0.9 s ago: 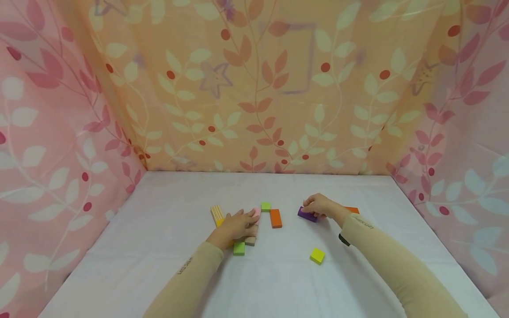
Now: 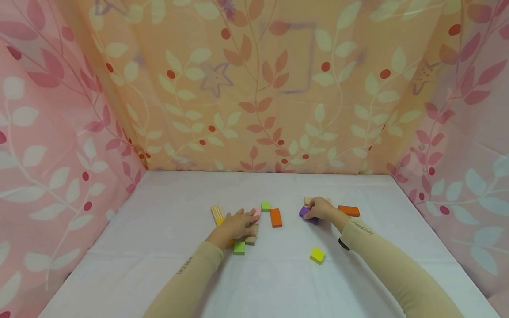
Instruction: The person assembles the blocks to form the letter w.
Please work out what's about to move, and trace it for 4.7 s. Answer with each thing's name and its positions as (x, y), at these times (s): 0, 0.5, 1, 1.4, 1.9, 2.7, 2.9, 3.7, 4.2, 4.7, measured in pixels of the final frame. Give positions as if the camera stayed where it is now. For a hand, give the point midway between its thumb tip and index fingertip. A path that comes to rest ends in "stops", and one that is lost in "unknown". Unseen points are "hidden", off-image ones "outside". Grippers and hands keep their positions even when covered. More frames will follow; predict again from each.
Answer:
purple rectangular block: (307, 215) (307, 216) (299, 226) (292, 235) (285, 238) (282, 236) stops
right hand: (307, 216) (305, 215) (298, 224) (292, 232) (285, 233) (283, 241) (281, 240) (281, 239) (289, 239) (313, 254)

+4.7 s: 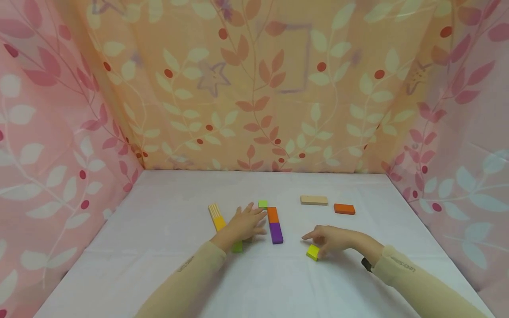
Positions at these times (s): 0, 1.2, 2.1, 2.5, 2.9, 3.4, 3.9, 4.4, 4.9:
yellow square block: (313, 253) (305, 243) (293, 250) (289, 248) stops
left hand: (266, 224) (279, 229) stops
right hand: (309, 251) (303, 245) (292, 249) (288, 247) (287, 247) (293, 242) (309, 223) (320, 205) (321, 198)

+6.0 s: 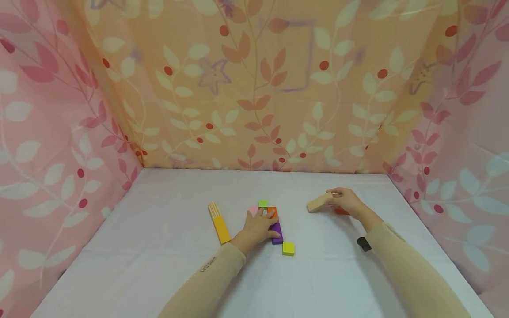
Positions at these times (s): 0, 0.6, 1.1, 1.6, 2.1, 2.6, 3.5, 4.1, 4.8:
long plain wooden block: (320, 202) (316, 218) (310, 227) (306, 228) (303, 230) stops
right hand: (326, 196) (321, 208) (313, 216) (307, 222) (303, 224) (300, 225) (332, 208) (347, 208) (348, 211)

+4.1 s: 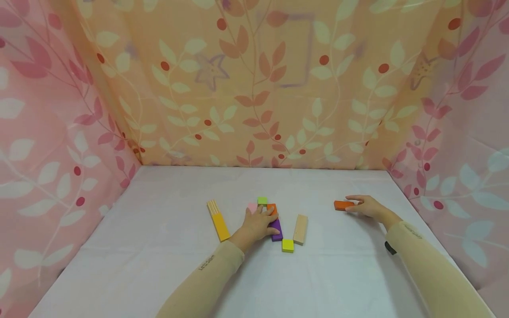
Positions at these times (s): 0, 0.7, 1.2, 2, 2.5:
orange rectangular block: (344, 206) (345, 205) (338, 202) (318, 205) (307, 205)
right hand: (347, 205) (348, 208) (340, 197) (320, 200) (307, 201)

